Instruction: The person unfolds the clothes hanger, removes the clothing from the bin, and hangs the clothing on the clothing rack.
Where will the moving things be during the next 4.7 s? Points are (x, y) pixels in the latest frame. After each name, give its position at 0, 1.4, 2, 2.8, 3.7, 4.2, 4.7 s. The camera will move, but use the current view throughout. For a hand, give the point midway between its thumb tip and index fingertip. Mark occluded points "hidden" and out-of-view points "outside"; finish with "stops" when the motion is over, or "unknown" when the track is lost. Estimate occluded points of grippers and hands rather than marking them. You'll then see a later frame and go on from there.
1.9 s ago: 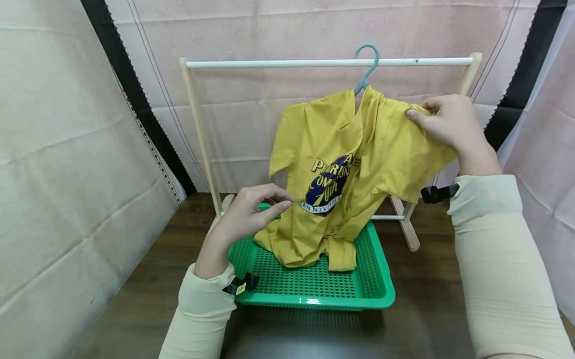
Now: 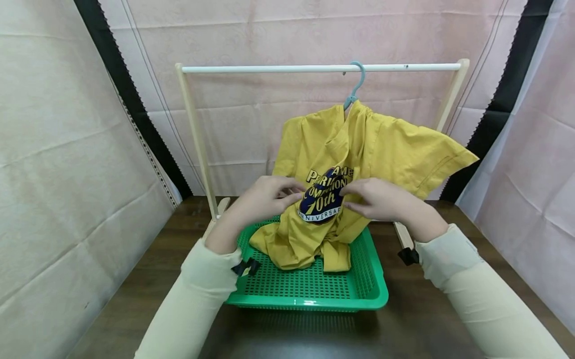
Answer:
left hand: (302, 194) (289, 196) (287, 184) (291, 212) (291, 191) (296, 202) (300, 212)
right hand: (340, 200) (370, 197) (358, 197) (343, 213) (354, 195) (354, 201) (345, 212)

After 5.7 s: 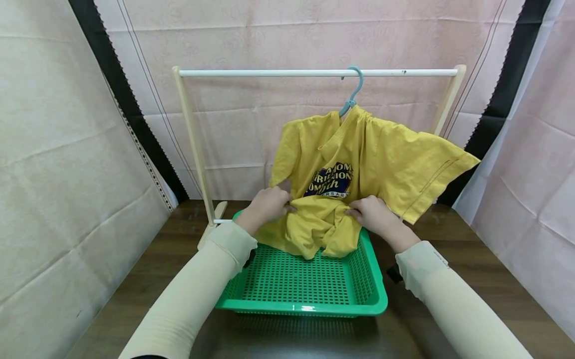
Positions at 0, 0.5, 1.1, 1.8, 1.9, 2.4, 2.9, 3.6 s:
left hand: (292, 211) (291, 199) (296, 220) (293, 197) (293, 194) (299, 214) (294, 215) (294, 200)
right hand: (347, 215) (344, 203) (339, 219) (345, 200) (347, 195) (335, 215) (338, 216) (347, 209)

